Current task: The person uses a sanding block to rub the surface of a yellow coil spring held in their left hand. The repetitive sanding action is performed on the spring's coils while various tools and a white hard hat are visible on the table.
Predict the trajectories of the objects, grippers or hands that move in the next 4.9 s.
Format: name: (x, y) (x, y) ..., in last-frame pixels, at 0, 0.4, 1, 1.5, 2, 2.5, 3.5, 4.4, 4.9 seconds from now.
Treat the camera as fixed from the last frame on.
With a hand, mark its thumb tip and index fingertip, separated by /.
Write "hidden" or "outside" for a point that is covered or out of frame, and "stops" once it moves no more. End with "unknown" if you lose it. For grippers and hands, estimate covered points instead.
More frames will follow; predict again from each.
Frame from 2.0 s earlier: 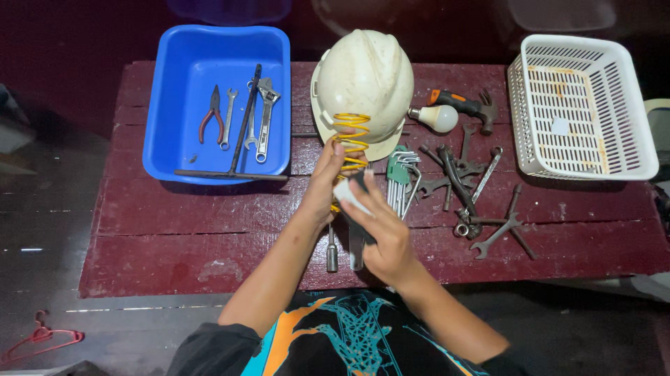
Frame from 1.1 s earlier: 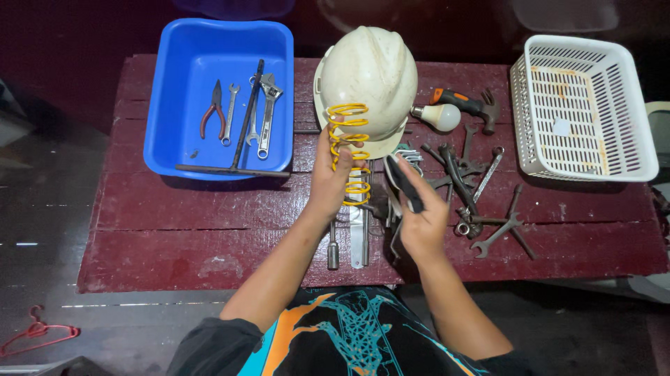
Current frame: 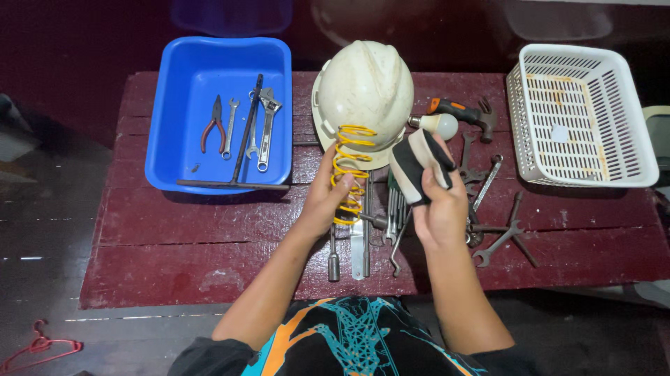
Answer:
yellow coil spring: (352, 174) (374, 171) (371, 175) (382, 179) (371, 182) (360, 180) (344, 177) (356, 177) (355, 175)
black and white sanding pad: (421, 165) (402, 173) (405, 180) (406, 175) (419, 160) (415, 160) (367, 215) (395, 193) (392, 211)
left hand: (351, 177)/(341, 143) (382, 194)/(363, 147) (383, 198)/(362, 149) (388, 195)/(373, 154) (369, 178)/(366, 156) (351, 171)/(360, 154) (347, 168)/(340, 140) (333, 160)/(355, 148) (345, 162)/(339, 133)
right hand: (420, 169)/(428, 139) (404, 170)/(398, 152) (409, 175)/(400, 157) (404, 173)/(399, 154) (418, 165)/(428, 129) (409, 171)/(415, 138) (383, 226)/(360, 202) (399, 208)/(388, 174) (393, 219)/(385, 197)

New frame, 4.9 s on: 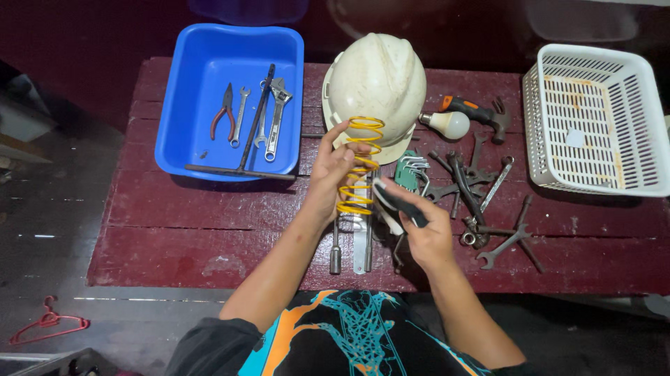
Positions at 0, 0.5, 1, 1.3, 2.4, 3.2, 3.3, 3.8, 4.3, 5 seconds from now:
yellow coil spring: (360, 166) (362, 171) (360, 186) (357, 197) (356, 163) (367, 158) (365, 157) (346, 153) (362, 159) (375, 168)
black and white sanding pad: (396, 205) (388, 211) (384, 220) (429, 171) (414, 169) (390, 171) (389, 170) (386, 189) (379, 162) (419, 148)
left hand: (351, 153)/(346, 124) (361, 160)/(350, 126) (362, 178)/(353, 131) (369, 187)/(368, 141) (353, 153)/(377, 150) (356, 153)/(368, 140) (359, 166)/(362, 129) (343, 142)/(342, 134) (358, 148)/(348, 120) (370, 161)/(360, 129)
right hand: (397, 213)/(389, 190) (392, 208)/(386, 186) (391, 217)/(381, 196) (428, 178)/(424, 148) (418, 180)/(413, 148) (384, 179)/(391, 145) (382, 179)/(390, 147) (390, 201)/(385, 170) (384, 178)/(376, 142) (412, 154)/(426, 118)

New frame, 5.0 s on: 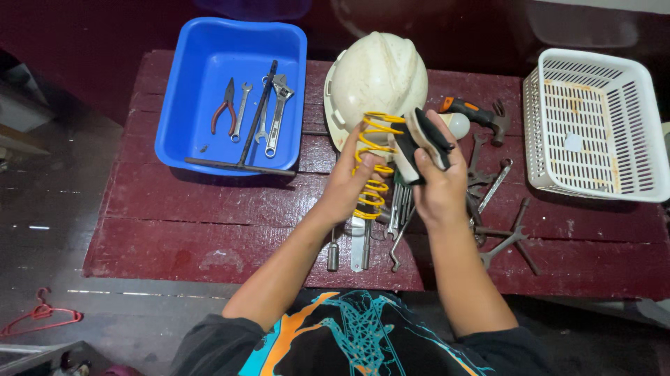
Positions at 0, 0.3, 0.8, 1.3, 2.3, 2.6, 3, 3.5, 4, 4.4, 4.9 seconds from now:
yellow coil spring: (376, 164) (362, 153) (371, 170) (376, 165) (373, 151) (382, 162) (378, 150) (391, 153) (396, 153) (378, 152) (351, 155)
black and white sanding pad: (421, 145) (382, 181) (397, 143) (420, 140) (410, 154) (416, 149) (419, 154) (419, 156) (431, 149) (429, 153) (368, 172)
left hand: (372, 157)/(362, 125) (363, 139)/(346, 109) (380, 162)/(369, 123) (370, 153)/(367, 125) (388, 174)/(365, 122) (389, 179)/(377, 142) (395, 169)/(370, 129) (404, 165)/(379, 128) (394, 151)/(388, 124) (371, 140)/(380, 122) (342, 137)/(357, 132)
right hand: (414, 151)/(428, 116) (388, 196)/(376, 163) (403, 166)/(388, 132) (416, 155)/(411, 122) (408, 154)/(413, 126) (418, 149)/(413, 128) (422, 155)/(420, 128) (417, 158)/(420, 135) (424, 157)/(438, 126) (426, 163)/(428, 127) (383, 196)/(361, 160)

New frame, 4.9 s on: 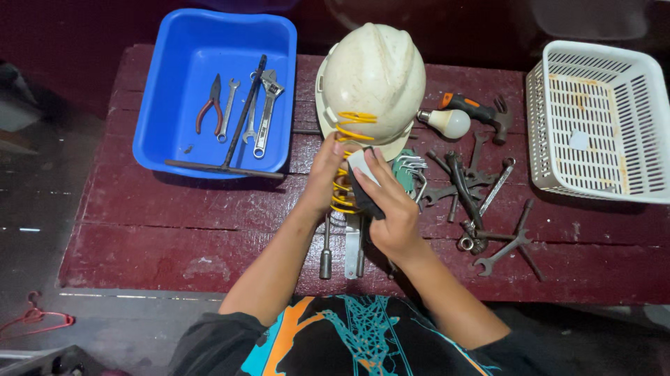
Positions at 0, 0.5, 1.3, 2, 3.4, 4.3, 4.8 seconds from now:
yellow coil spring: (347, 162) (351, 159) (343, 164) (347, 164) (360, 170) (364, 175) (353, 157)
black and white sanding pad: (364, 182) (371, 173) (362, 185) (353, 199) (392, 172) (388, 167) (379, 206)
left hand: (337, 144)/(352, 137) (340, 137)/(363, 132) (331, 144)/(352, 138) (340, 143)/(357, 138) (360, 151)/(370, 140) (359, 149)/(372, 136) (338, 138)/(347, 120)
right hand: (381, 206)/(356, 169) (385, 195)/(370, 153) (375, 200)/(356, 169) (379, 222)/(346, 196) (388, 194)/(386, 163) (392, 180)/(385, 152) (395, 216)/(380, 197)

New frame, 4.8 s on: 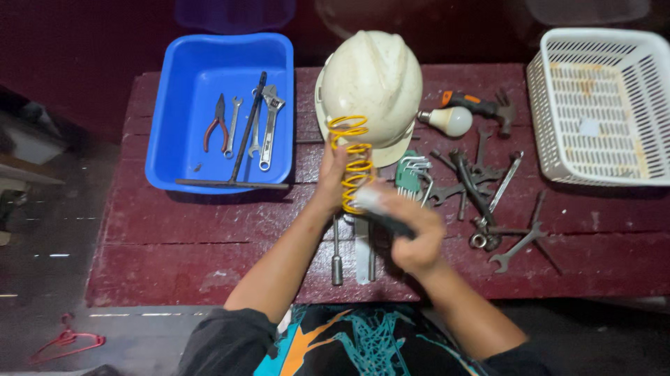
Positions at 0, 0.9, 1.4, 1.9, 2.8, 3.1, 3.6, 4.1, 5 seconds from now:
yellow coil spring: (355, 165) (364, 170) (359, 169) (362, 175) (378, 178) (369, 173) (373, 178) (365, 177) (369, 183)
black and white sanding pad: (381, 212) (392, 162) (413, 194) (377, 184) (412, 163) (415, 165) (412, 158) (399, 161) (398, 180)
left hand: (339, 148)/(347, 130) (342, 160)/(362, 136) (335, 153)/(359, 138) (339, 152)/(354, 136) (378, 170)/(370, 143) (373, 162)/(360, 136) (369, 171)/(365, 143) (354, 160)/(364, 138) (359, 161)/(376, 146)
right hand: (398, 222)/(381, 204) (405, 188)/(391, 146) (419, 207)/(406, 178) (392, 199)/(372, 171) (410, 164)/(413, 134) (415, 176)/(408, 146) (423, 171)/(410, 145) (399, 173)/(391, 151) (409, 203)/(397, 164)

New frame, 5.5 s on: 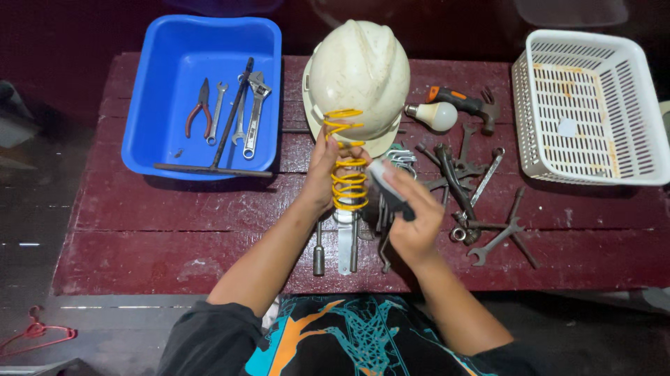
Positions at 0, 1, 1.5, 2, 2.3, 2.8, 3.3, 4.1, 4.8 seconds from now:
yellow coil spring: (348, 160) (356, 159) (357, 164) (365, 160) (361, 159) (368, 148) (369, 154) (347, 145) (340, 157)
black and white sanding pad: (388, 188) (394, 152) (411, 156) (411, 161) (396, 150) (397, 157) (392, 146) (385, 162) (398, 145)
left hand: (329, 139)/(345, 125) (337, 137)/(366, 135) (338, 141)/(360, 134) (366, 152)/(358, 124) (360, 152)/(354, 124) (381, 173)/(359, 122) (374, 169)/(360, 127) (357, 157)/(334, 128) (326, 145)/(350, 140)
right hand: (399, 208)/(382, 176) (398, 170)/(398, 129) (412, 160)/(416, 135) (416, 163)/(415, 138) (400, 150)/(401, 127) (391, 156)/(393, 139) (394, 147)/(386, 127) (389, 164)/(393, 134) (393, 162)/(390, 127)

